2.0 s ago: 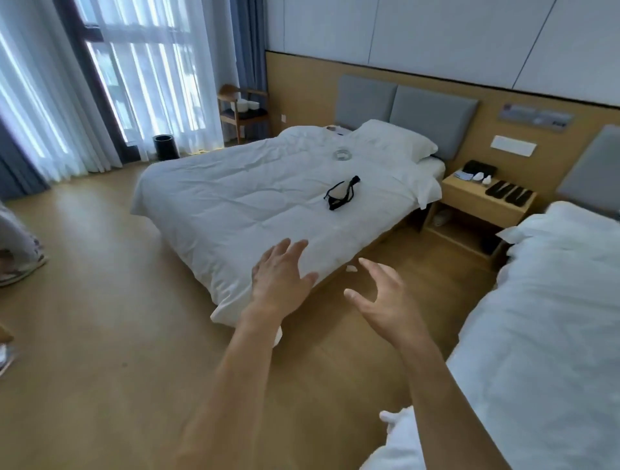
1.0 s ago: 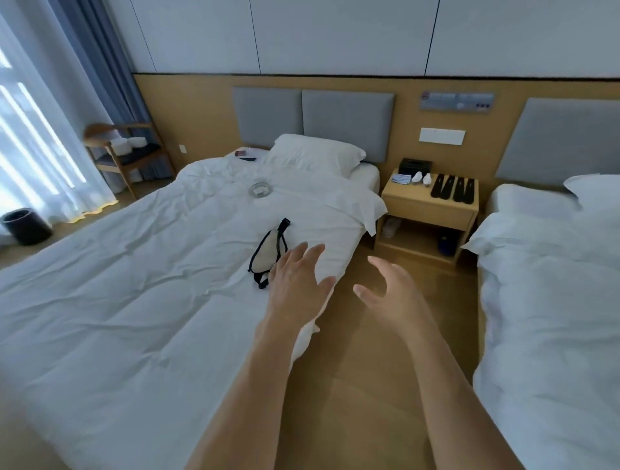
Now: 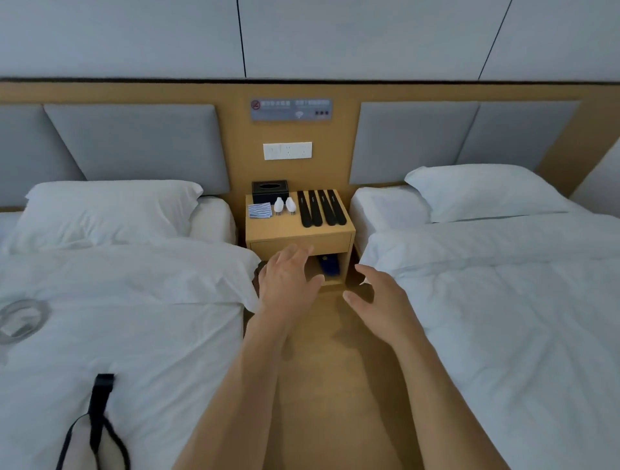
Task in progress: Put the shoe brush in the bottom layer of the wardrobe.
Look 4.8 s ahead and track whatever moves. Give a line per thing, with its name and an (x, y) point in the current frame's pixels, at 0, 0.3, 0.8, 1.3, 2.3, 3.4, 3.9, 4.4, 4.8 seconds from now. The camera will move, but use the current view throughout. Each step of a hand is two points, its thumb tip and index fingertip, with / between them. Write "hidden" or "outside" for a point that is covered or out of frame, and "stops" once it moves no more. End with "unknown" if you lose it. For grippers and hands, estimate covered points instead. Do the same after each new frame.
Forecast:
white oval shoe brush: (279, 205) (279, 205) (279, 205) (279, 205) (280, 204) (366, 146) (425, 164) (496, 203) (505, 261)
white oval shoe brush: (291, 205) (291, 205) (291, 205) (291, 205) (289, 203) (376, 162) (438, 189) (495, 242) (475, 300)
left hand: (322, 272)/(310, 242) (304, 236)/(294, 215) (284, 175)/(274, 161) (287, 163)/(281, 157) (282, 201)/(281, 204) (366, 147)/(360, 148) (425, 164)/(421, 167) (489, 199)/(488, 202) (490, 256)/(494, 252)
right hand: (343, 290)/(355, 262) (325, 245)/(335, 226) (300, 177)/(305, 166) (301, 171)/(305, 165) (285, 198)/(292, 202) (377, 160)/(375, 158) (434, 183)/(436, 179) (485, 226)/(486, 229) (468, 281)/(476, 278)

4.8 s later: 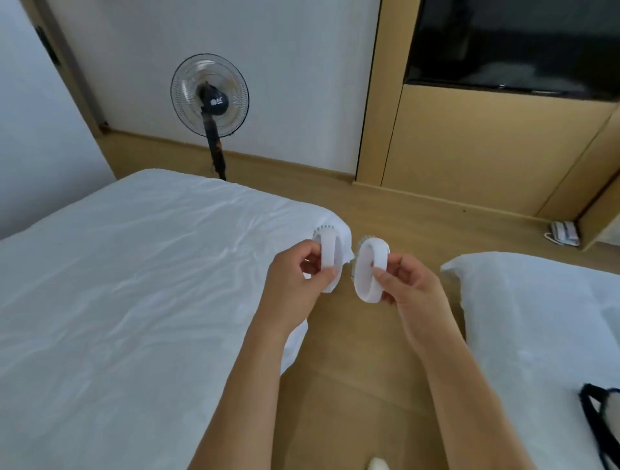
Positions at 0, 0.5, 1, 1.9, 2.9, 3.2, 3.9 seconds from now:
white oval shoe brush: (327, 259) (436, 208) (471, 177) (434, 116) (404, 87) (379, 76) (320, 65)
white oval shoe brush: (370, 269) (464, 220) (495, 188) (447, 123) (412, 90) (385, 80) (324, 67)
left hand: (334, 268)/(333, 264) (443, 210)/(440, 207) (474, 176)/(476, 174) (435, 115)/(440, 111) (407, 86)/(405, 83) (381, 75)/(380, 72) (322, 64)/(321, 60)
right hand: (376, 270)/(372, 265) (472, 218)/(471, 212) (500, 185)/(499, 181) (449, 120)/(448, 116) (414, 87)/(413, 84) (387, 77)/(386, 74) (327, 66)/(325, 63)

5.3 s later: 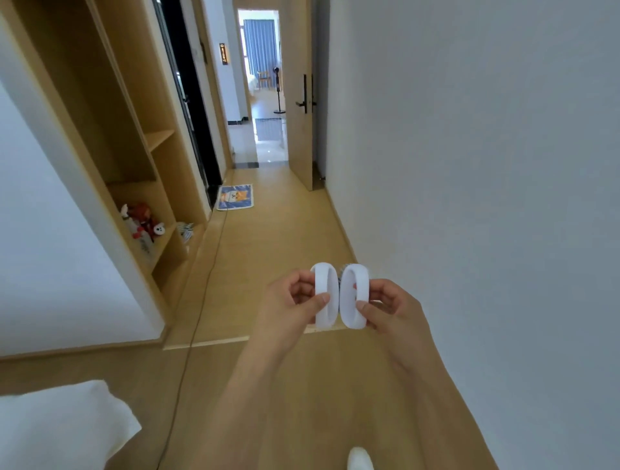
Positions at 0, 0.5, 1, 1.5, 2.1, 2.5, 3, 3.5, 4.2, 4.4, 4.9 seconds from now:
white oval shoe brush: (325, 296) (306, 186) (280, 149) (258, 127) (238, 106) (223, 105) (188, 98) (156, 101) (118, 103) (107, 109) (104, 125)
white oval shoe brush: (355, 296) (321, 190) (292, 153) (267, 130) (245, 112) (229, 111) (194, 104) (158, 106) (120, 107) (110, 113) (107, 126)
left hand: (325, 295)/(324, 282) (304, 192)/(301, 189) (279, 154)/(278, 151) (258, 133)/(257, 130) (237, 112)/(234, 110) (223, 111)/(220, 109) (188, 105)/(184, 102) (153, 108)/(149, 105) (112, 107)/(110, 106) (100, 109)/(95, 112) (95, 125)/(95, 129)
right hand: (357, 304)/(356, 283) (322, 202)/(320, 186) (295, 162)/(292, 151) (270, 136)/(268, 129) (247, 118)/(244, 113) (232, 116)/(229, 112) (196, 110)/(193, 104) (160, 112)/(156, 107) (117, 109)/(113, 105) (105, 112)/(101, 111) (100, 124)/(99, 125)

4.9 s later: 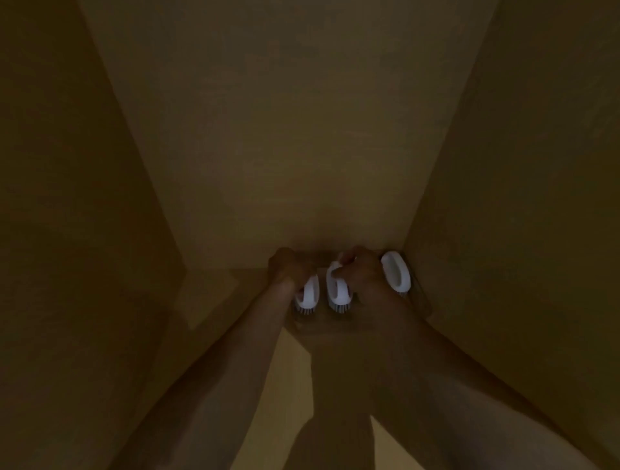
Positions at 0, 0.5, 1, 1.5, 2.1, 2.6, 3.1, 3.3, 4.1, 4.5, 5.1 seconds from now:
left hand: (316, 266)/(306, 273) (320, 298)/(311, 256) (309, 289)/(306, 254) (340, 303)/(336, 262) (342, 288)/(339, 252) (339, 289)/(339, 253) (337, 245)/(325, 215) (344, 241)/(334, 200) (315, 323)/(283, 267) outside unknown
right hand: (334, 270)/(341, 265) (339, 278)/(341, 274) (369, 307)/(360, 305) (375, 307)/(365, 304) (375, 312)/(366, 307) (378, 308)/(368, 305) (374, 267)/(373, 261) (370, 248)/(378, 226) (362, 333)/(362, 295) outside unknown

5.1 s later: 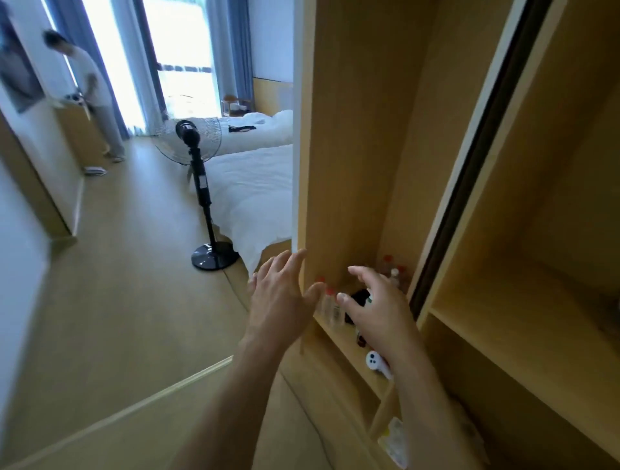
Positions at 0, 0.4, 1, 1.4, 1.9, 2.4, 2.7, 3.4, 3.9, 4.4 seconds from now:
left hand: (322, 278)/(306, 245) (135, 267)/(120, 238) (34, 219)/(15, 206) (42, 187)/(24, 176) (57, 152)/(48, 142) (55, 140)/(48, 131) (53, 135)/(44, 128) (72, 121)/(66, 116) (82, 111)/(81, 106) (96, 105)/(93, 101)
right hand: (338, 288)/(349, 260) (163, 277)/(176, 252) (64, 229)/(75, 213) (59, 194)/(66, 182) (72, 159)/(82, 152) (66, 143)/(76, 138) (62, 134)/(70, 130) (80, 123)/(86, 121) (87, 112)/(96, 110) (101, 106)/(107, 104)

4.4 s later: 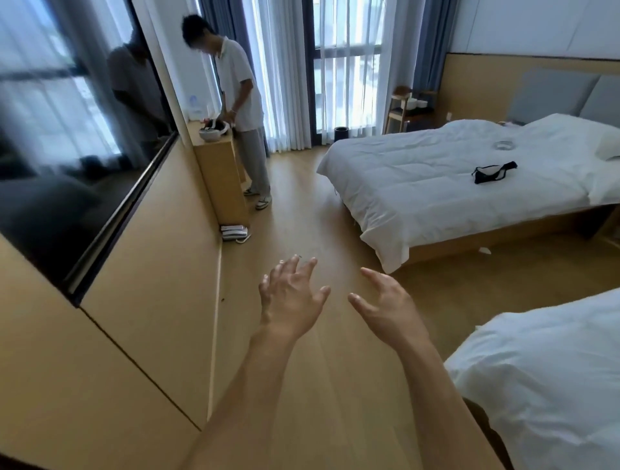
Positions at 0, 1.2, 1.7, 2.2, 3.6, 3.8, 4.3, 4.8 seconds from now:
left hand: (327, 283)/(313, 253) (434, 152)/(436, 142) (479, 141)/(480, 132) (545, 135)/(548, 127) outside outside outside outside
right hand: (350, 293)/(362, 266) (442, 160)/(458, 155) (485, 145)/(500, 141) (546, 142)/(564, 138) outside outside outside outside

